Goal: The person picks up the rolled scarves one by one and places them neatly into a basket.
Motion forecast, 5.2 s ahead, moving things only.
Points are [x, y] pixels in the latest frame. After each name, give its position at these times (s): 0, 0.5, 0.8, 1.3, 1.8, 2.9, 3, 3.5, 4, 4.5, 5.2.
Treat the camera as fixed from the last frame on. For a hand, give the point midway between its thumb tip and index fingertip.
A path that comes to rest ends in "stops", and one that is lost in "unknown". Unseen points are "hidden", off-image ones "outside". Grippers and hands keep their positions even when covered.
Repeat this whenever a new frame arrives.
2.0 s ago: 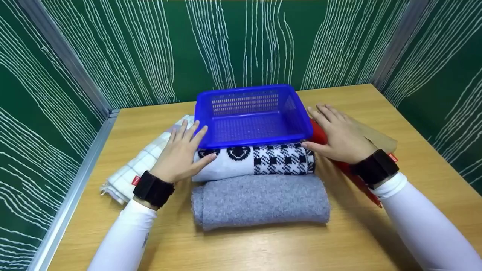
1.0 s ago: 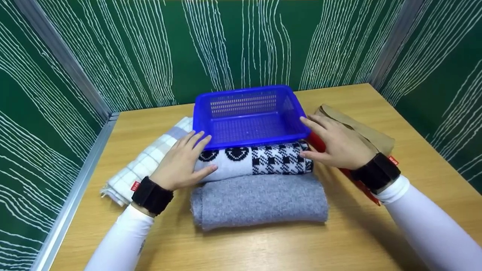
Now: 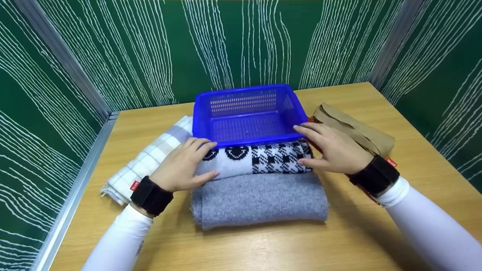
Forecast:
left hand: [227, 156] [229, 162] [230, 163] [231, 167] [230, 172] [237, 180] [238, 181] [241, 185] [242, 190] [243, 192] [244, 195]
right hand: [307, 144] [304, 149] [302, 152] [302, 157] [301, 163] [297, 177] [297, 178] [297, 182] [298, 187] [299, 191] [298, 194]

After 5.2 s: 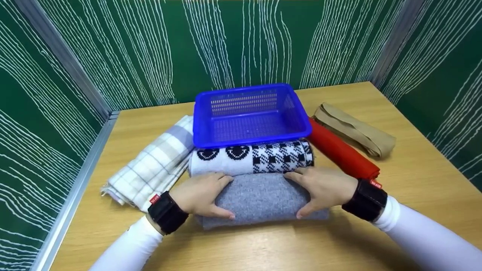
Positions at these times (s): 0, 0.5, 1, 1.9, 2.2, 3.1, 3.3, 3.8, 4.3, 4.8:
rolled grey wool scarf: [261, 199] [261, 199] [262, 199] [262, 199] [262, 198] [261, 196] [262, 194] [262, 190] [261, 186] [262, 180]
left hand: [244, 195] [242, 198] [241, 201] [239, 199] [236, 196] [233, 196] [232, 194] [231, 192] [232, 189] [232, 182]
right hand: [300, 193] [300, 193] [299, 196] [300, 193] [301, 191] [302, 188] [302, 185] [303, 182] [305, 176] [304, 171]

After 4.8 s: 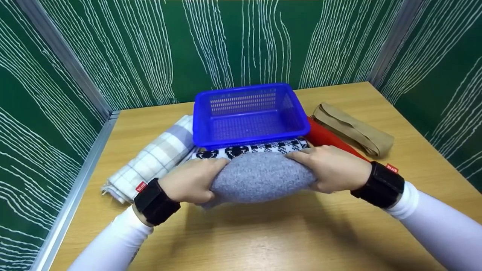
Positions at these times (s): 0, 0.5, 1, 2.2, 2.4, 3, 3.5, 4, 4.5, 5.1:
rolled grey wool scarf: [261, 178] [260, 171] [260, 166] [259, 154] [259, 152] [259, 145] [258, 139] [259, 136] [259, 130] [257, 126]
left hand: [231, 180] [230, 175] [230, 168] [229, 155] [229, 154] [228, 148] [228, 143] [228, 139] [230, 135] [231, 131]
right hand: [302, 170] [302, 163] [303, 157] [304, 145] [303, 144] [302, 138] [302, 132] [302, 128] [302, 123] [301, 119]

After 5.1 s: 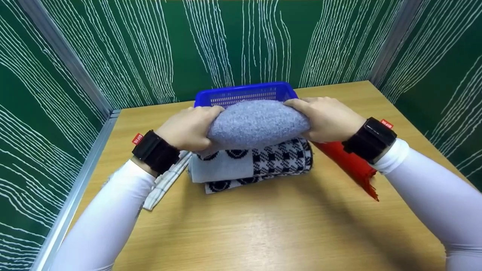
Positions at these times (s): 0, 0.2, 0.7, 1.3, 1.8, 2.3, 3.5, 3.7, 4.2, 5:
rolled grey wool scarf: [258, 125] [258, 123] [257, 119] [255, 116] [254, 114] [253, 111] stops
left hand: [231, 130] [232, 129] [229, 123] [228, 120] [227, 116] [228, 113] stops
right hand: [301, 118] [300, 117] [299, 113] [296, 110] [294, 109] [294, 106] [288, 104] stops

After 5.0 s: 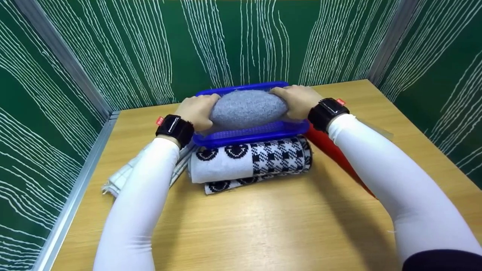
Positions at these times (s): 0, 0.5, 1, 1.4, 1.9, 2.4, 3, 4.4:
rolled grey wool scarf: [249, 111] [249, 113] [250, 114] [249, 118] [248, 121] [249, 124] stops
left hand: [225, 111] [225, 113] [226, 114] [226, 117] [227, 121] [228, 126] [228, 128] [222, 128]
right hand: [284, 104] [282, 107] [283, 108] [282, 112] [282, 114] [284, 118] [283, 119] [289, 122]

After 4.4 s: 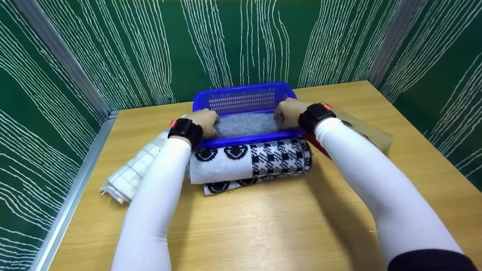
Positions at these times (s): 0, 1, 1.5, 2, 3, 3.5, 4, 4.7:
left hand: [222, 129] [224, 132] [228, 122] [225, 121] [229, 121] [231, 125] [235, 132] [238, 139]
right hand: [288, 123] [287, 124] [288, 116] [286, 113] [283, 113] [283, 116] [284, 123] [286, 133]

